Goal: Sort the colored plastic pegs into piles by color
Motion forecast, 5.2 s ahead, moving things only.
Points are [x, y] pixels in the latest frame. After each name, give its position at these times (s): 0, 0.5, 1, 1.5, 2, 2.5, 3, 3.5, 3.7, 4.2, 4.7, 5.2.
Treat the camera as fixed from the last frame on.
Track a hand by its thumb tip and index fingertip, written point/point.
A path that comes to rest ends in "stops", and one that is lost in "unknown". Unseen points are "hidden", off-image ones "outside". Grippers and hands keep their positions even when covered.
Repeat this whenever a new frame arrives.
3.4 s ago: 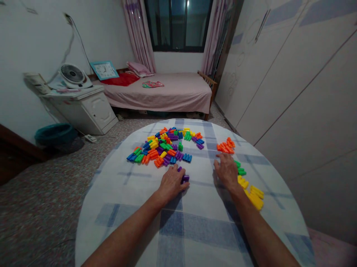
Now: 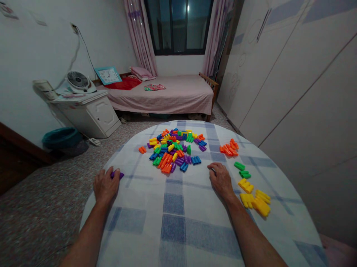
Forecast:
bunch of orange pegs: [166, 167] [166, 167] [166, 167] [166, 167] [166, 167] [166, 167] [166, 167] [166, 167] [166, 167] [166, 167] [171, 176] [169, 175]
left hand: [117, 169]/[111, 167] [146, 160]/[142, 153] [162, 166]/[162, 160] [164, 166]/[164, 162] [164, 169]/[167, 165] [146, 166]/[147, 161] [154, 166]/[157, 162] [154, 166]/[157, 163] [155, 166]/[158, 163] [160, 165]/[163, 163] [177, 173]/[177, 171] [153, 160]/[155, 156]
right hand: [211, 170]/[207, 168] [212, 171]/[207, 168] [212, 171]/[207, 168] [211, 171]/[207, 168] [207, 173]/[203, 170] [208, 173]/[203, 169] [226, 167]/[231, 157] [222, 170]/[225, 163] [226, 174]/[226, 171] [210, 173]/[209, 170] [198, 178]/[194, 177] [199, 178]/[194, 177]

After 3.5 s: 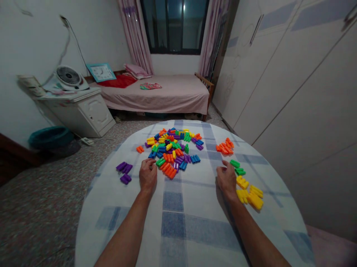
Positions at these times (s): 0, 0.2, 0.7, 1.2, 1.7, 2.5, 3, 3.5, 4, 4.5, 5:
bunch of blue pegs: [190, 162] [190, 162] [190, 162] [190, 162] [190, 162] [190, 162] [190, 162] [190, 162] [190, 162] [190, 162] [199, 162]
left hand: [153, 165]/[156, 162] [154, 166]/[157, 162] [159, 165]/[162, 162] [176, 172]/[176, 170] [153, 160]/[154, 155] [159, 155]/[160, 152] [178, 166]/[179, 165] [178, 168]/[179, 162] [178, 167]/[179, 162] [186, 164]/[188, 159] [197, 165]/[198, 163]
right hand: [220, 168]/[222, 161] [223, 172]/[223, 169] [208, 171]/[207, 168] [197, 176]/[193, 175] stops

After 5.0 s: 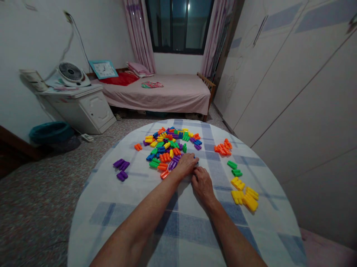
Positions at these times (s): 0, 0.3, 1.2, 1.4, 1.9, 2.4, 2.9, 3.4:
bunch of blue pegs: [196, 161] [192, 156] [172, 163] [134, 174] [124, 183] [115, 193] stops
left hand: [194, 165]/[195, 162] [188, 158]/[192, 155] [173, 164]/[168, 162] [139, 171]/[134, 170] [125, 177]/[111, 174] [131, 166]/[124, 156] [166, 164]/[166, 159] [174, 165]/[173, 161]

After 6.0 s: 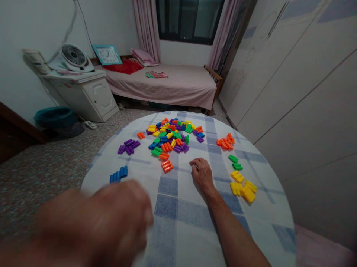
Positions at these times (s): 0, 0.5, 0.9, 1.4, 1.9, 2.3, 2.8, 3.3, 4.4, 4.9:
bunch of orange pegs: [166, 163] [166, 162] [172, 165] [179, 162] [212, 141] hidden hidden hidden hidden hidden
orange peg block: [199, 130] [199, 130] [199, 130] [199, 130] [199, 130] [199, 130] [198, 131] [212, 140] stops
right hand: [195, 166]/[190, 165] [195, 166]/[190, 165] [188, 168]/[184, 163] [179, 170]/[177, 163] [208, 145]/[207, 143] [208, 137]/[205, 131] [200, 134]/[198, 130] [213, 135]/[212, 136] [185, 158]/[184, 152] [189, 162]/[188, 153]

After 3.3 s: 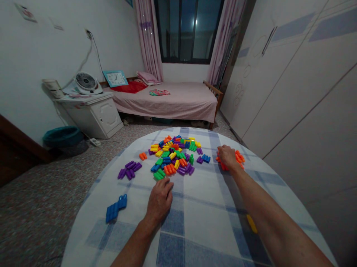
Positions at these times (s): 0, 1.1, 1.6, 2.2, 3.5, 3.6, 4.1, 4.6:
bunch of purple pegs: [186, 170] [186, 170] [186, 170] [184, 170] [184, 186] [181, 186] [126, 170] [122, 172]
left hand: [169, 190]/[174, 184] [169, 189]/[174, 181] [169, 188]/[173, 182] [169, 188]/[173, 182] [186, 192]/[186, 184] [184, 191]/[184, 184] [133, 170]/[130, 165] [126, 166]/[120, 161]
right hand: [219, 152]/[218, 153] [190, 182]/[188, 174] [195, 187]/[194, 176] [182, 174]/[186, 166] [198, 192]/[196, 181] [198, 192]/[196, 181] [198, 193]/[195, 183] [197, 193]/[193, 185]

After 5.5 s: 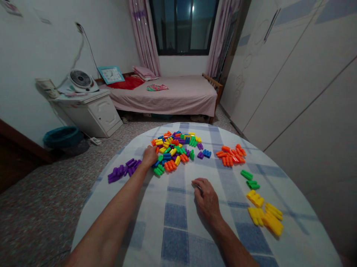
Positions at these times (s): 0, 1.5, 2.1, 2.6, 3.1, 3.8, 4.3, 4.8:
green peg block: [192, 155] [192, 155] hidden hidden [188, 148] [194, 154] [191, 184] [202, 174]
green peg block: hidden [175, 165] [175, 165] [175, 165] [175, 165] [175, 165] [174, 177] [195, 188]
orange peg block: hidden [189, 155] [189, 155] [189, 155] [189, 155] [190, 165] [190, 198] [195, 182]
left hand: [155, 151]/[156, 150] [184, 184]/[188, 182] [183, 185]/[188, 182] [183, 185]/[188, 182] [184, 185]/[188, 182] [180, 178]/[181, 172] [175, 175]/[177, 180] [197, 192]/[199, 187]
right hand: [198, 189]/[192, 184] [199, 187]/[193, 179] [196, 158]/[193, 148] [195, 156]/[194, 149] [186, 148]/[191, 146] [190, 156]/[191, 152] [189, 184]/[189, 184] [198, 175]/[198, 172]

